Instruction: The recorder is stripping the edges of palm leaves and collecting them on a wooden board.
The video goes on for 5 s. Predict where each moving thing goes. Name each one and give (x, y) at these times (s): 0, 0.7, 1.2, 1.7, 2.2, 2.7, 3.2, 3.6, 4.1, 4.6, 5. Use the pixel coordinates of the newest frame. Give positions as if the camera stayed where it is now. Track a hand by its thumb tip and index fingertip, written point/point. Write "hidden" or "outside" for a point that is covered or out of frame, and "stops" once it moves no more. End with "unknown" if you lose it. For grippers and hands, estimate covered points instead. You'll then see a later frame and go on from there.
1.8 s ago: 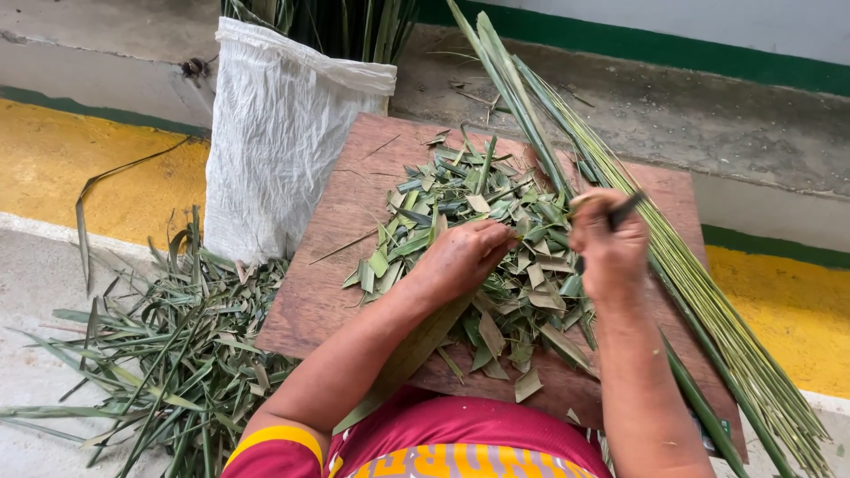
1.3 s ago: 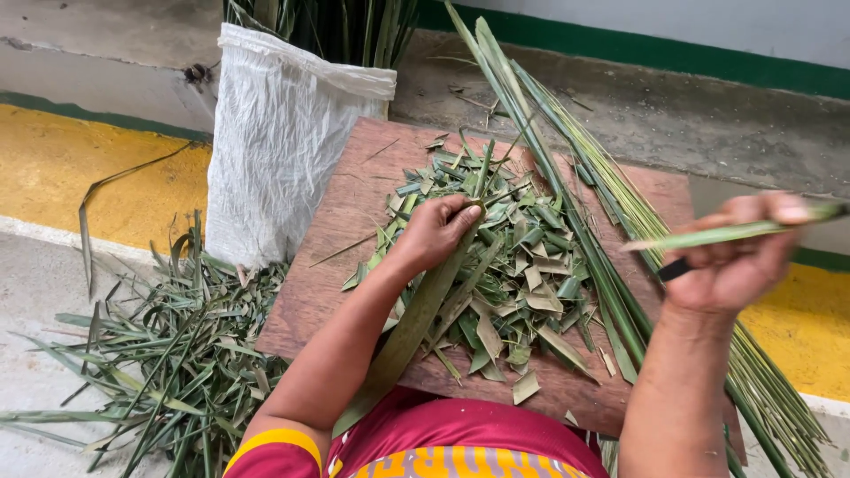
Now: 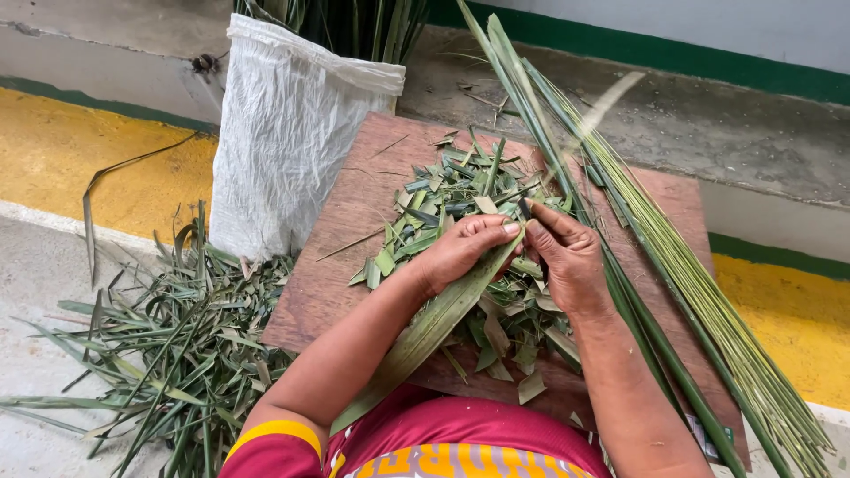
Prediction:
long green palm leaf: (432, 325) (444, 329) (434, 323) (428, 340) (421, 358) (442, 327) (435, 317) (435, 317) (434, 315) (441, 315) (440, 320)
small black knife: (526, 211) (600, 215) (596, 231) (511, 218) (566, 201) (577, 221) (544, 219) (519, 217) (523, 218) (547, 225) (568, 231)
left hand: (514, 229)/(515, 250) (526, 246)/(526, 269) (510, 225)/(505, 236) (506, 232)/(503, 227) (514, 243)/(509, 240) (527, 258)/(519, 264) (505, 220)/(504, 234) (505, 220)/(506, 234) (506, 224)/(510, 242) (514, 230)/(515, 245) (521, 243)/(514, 260)
right hand: (532, 229)/(527, 207) (609, 196)/(605, 174) (611, 193)/(593, 181) (516, 231)/(521, 198) (559, 210)/(560, 192) (545, 214)/(539, 216) (525, 229)/(513, 217) (525, 230)/(517, 210) (526, 232)/(525, 205) (537, 231)/(518, 222) (549, 217)/(550, 230)

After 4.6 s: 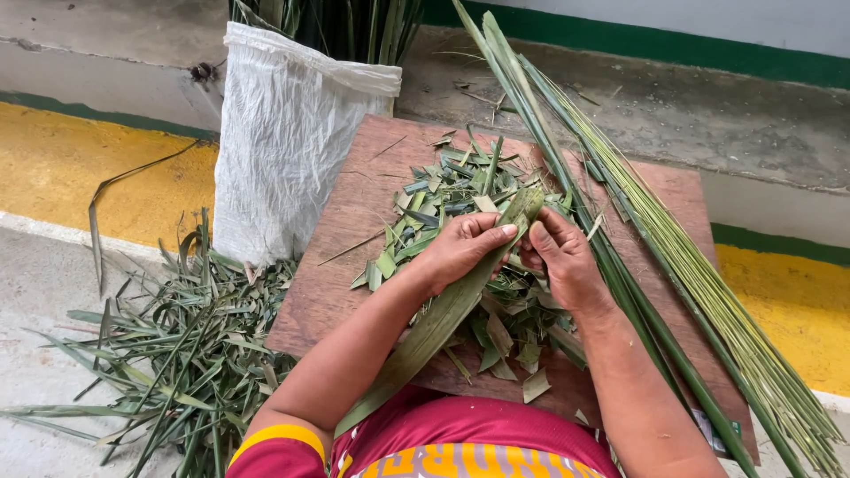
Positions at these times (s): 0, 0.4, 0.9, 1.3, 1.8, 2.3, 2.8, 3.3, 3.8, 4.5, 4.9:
small black knife: (546, 223) (567, 228) (556, 226) (547, 239) (516, 229) (537, 231) (560, 233) (581, 220) (575, 224) hidden hidden
left hand: (512, 228)/(514, 243) (520, 241)/(513, 258) (513, 231)/(516, 245) (506, 224)/(509, 232) (506, 229)/(510, 244) (516, 237)/(518, 248) (518, 240)/(518, 252) (506, 225)/(517, 241) (511, 228)/(535, 262) (506, 221)/(509, 228) (509, 223)/(512, 231)
right hand: (535, 229)/(516, 220) (547, 215)/(549, 227) (530, 229)/(525, 226) (554, 212)/(529, 206) (526, 238)/(506, 228) (529, 245)/(508, 221) (532, 229)/(534, 212) (553, 208)/(552, 208) (551, 217)/(540, 219) (527, 230)/(511, 214) (529, 231)/(517, 212)

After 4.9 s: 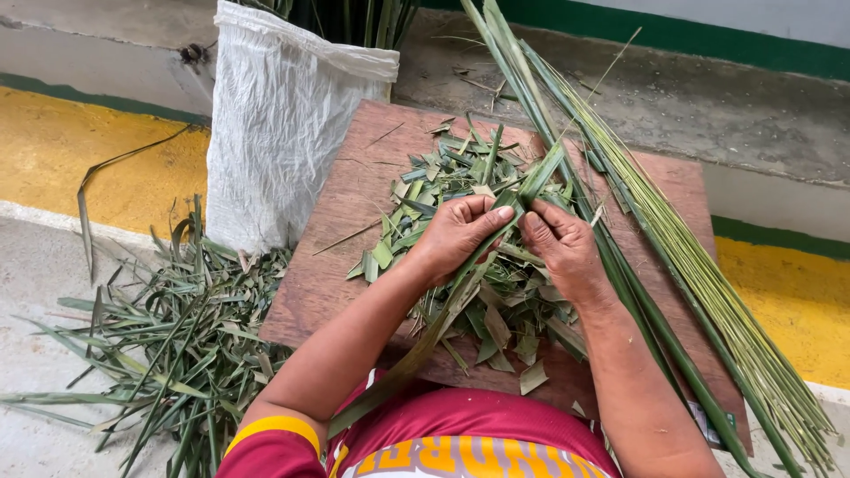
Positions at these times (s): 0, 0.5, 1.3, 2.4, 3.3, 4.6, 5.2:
long green palm leaf: (454, 303) (453, 308) (424, 312) (439, 313) (437, 312) (433, 326) (438, 318)
small black knife: hidden (574, 214) (576, 210) (523, 223) (585, 210) (559, 221) (574, 214)
left hand: (508, 212)/(511, 220) (520, 228)/(520, 238) (495, 210)/(508, 225) (507, 217)/(516, 232) (510, 222)/(510, 244) (516, 231)/(511, 253) (513, 226)/(513, 245)
right hand: (528, 220)/(516, 201) (550, 205)/(542, 213) (544, 215)/(540, 200) (532, 219)/(517, 209) (559, 197)/(558, 209) (533, 220)/(527, 215) (538, 211)/(535, 199)

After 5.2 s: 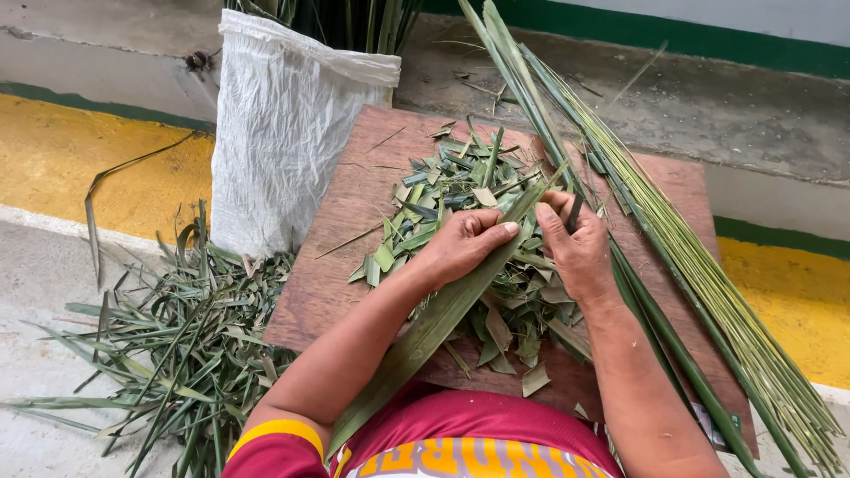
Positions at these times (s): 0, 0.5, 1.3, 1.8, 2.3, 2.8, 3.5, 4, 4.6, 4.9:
long green palm leaf: (438, 319) (434, 323) (444, 306) (447, 315) (439, 318) (441, 317) (441, 326) (436, 320) (432, 316) (422, 344)
small black knife: (574, 215) (552, 230) (562, 221) (567, 215) (572, 225) (530, 219) (580, 216) (622, 206) (603, 217) (519, 213)
left hand: (513, 227)/(513, 246) (498, 206)/(495, 232) (510, 218)/(508, 232) (520, 233)/(513, 242) (509, 218)/(509, 230) (515, 226)/(504, 245) (526, 243)/(511, 258) (521, 248)/(505, 262) (503, 220)/(487, 233) (503, 222)/(500, 214)
right hand: (538, 212)/(534, 200) (562, 199)/(531, 187) (533, 225)/(517, 200) (548, 209)/(542, 221) (576, 200)/(551, 194) (539, 231)/(525, 210) (588, 202)/(580, 178) (631, 189)/(635, 166) (607, 195)/(600, 174) (528, 228)/(527, 196)

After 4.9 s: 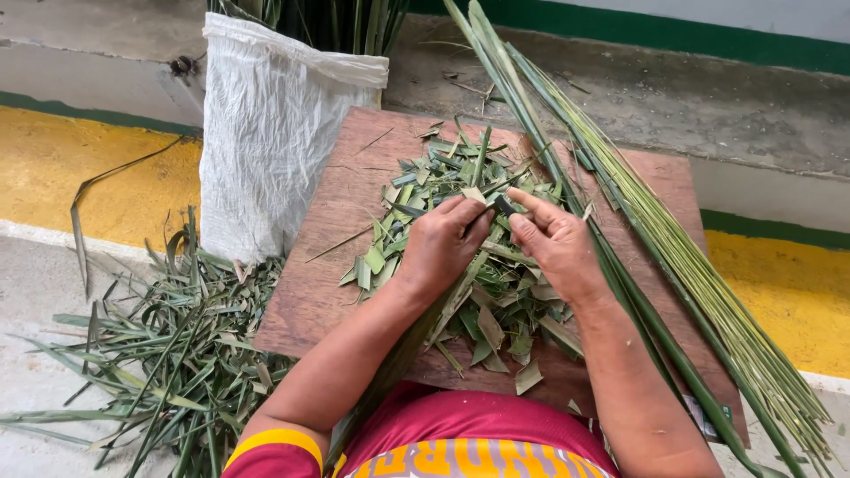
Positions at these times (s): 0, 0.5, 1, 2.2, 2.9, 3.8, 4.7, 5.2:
long green palm leaf: (412, 340) (404, 360) (400, 370) (424, 313) (429, 312) (429, 311) (391, 374) (394, 375)
small black knife: (506, 208) (508, 205) (595, 211) (550, 236) (539, 250) (575, 232) (504, 208) (505, 209)
left hand: (489, 217)/(486, 209) (487, 232)/(491, 220) (495, 245)/(494, 242) (491, 215)/(494, 222) (497, 223)/(503, 231) (497, 224)/(501, 226) (466, 237)/(489, 192) (476, 239)/(489, 197)
right hand: (514, 223)/(513, 191) (512, 220)/(508, 201) (594, 188)/(592, 175) (555, 194)/(528, 182) (528, 210)/(521, 204) (570, 184)/(589, 142) (509, 215)/(503, 191) (506, 220)/(508, 189)

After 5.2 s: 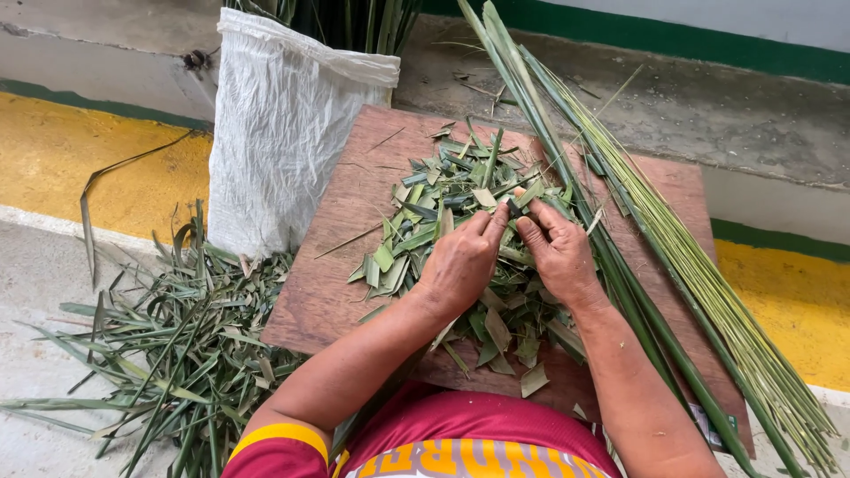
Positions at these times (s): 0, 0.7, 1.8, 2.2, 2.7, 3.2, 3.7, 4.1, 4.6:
long green palm leaf: (401, 372) (403, 366) (424, 314) (430, 313) (437, 319) (428, 317) (395, 376) (394, 383) (401, 364)
small black knife: (517, 210) (539, 214) (536, 259) (520, 213) (562, 218) (560, 228) (521, 211) (530, 213) (542, 215)
left hand: (486, 239)/(501, 198) (495, 239)/(517, 198) (494, 207)/(502, 204) (498, 210)/(503, 220) (516, 231)/(517, 244) (498, 220)/(504, 187) (485, 237)/(511, 197) (489, 248)/(518, 201) (498, 242)/(528, 206)
right hand: (518, 221)/(520, 190) (530, 223)/(558, 175) (520, 222)/(508, 197) (517, 224)/(509, 203) (542, 205)/(539, 225) (561, 199)/(555, 177) (525, 219)/(527, 187) (531, 212)/(551, 178) (527, 226)/(544, 196)

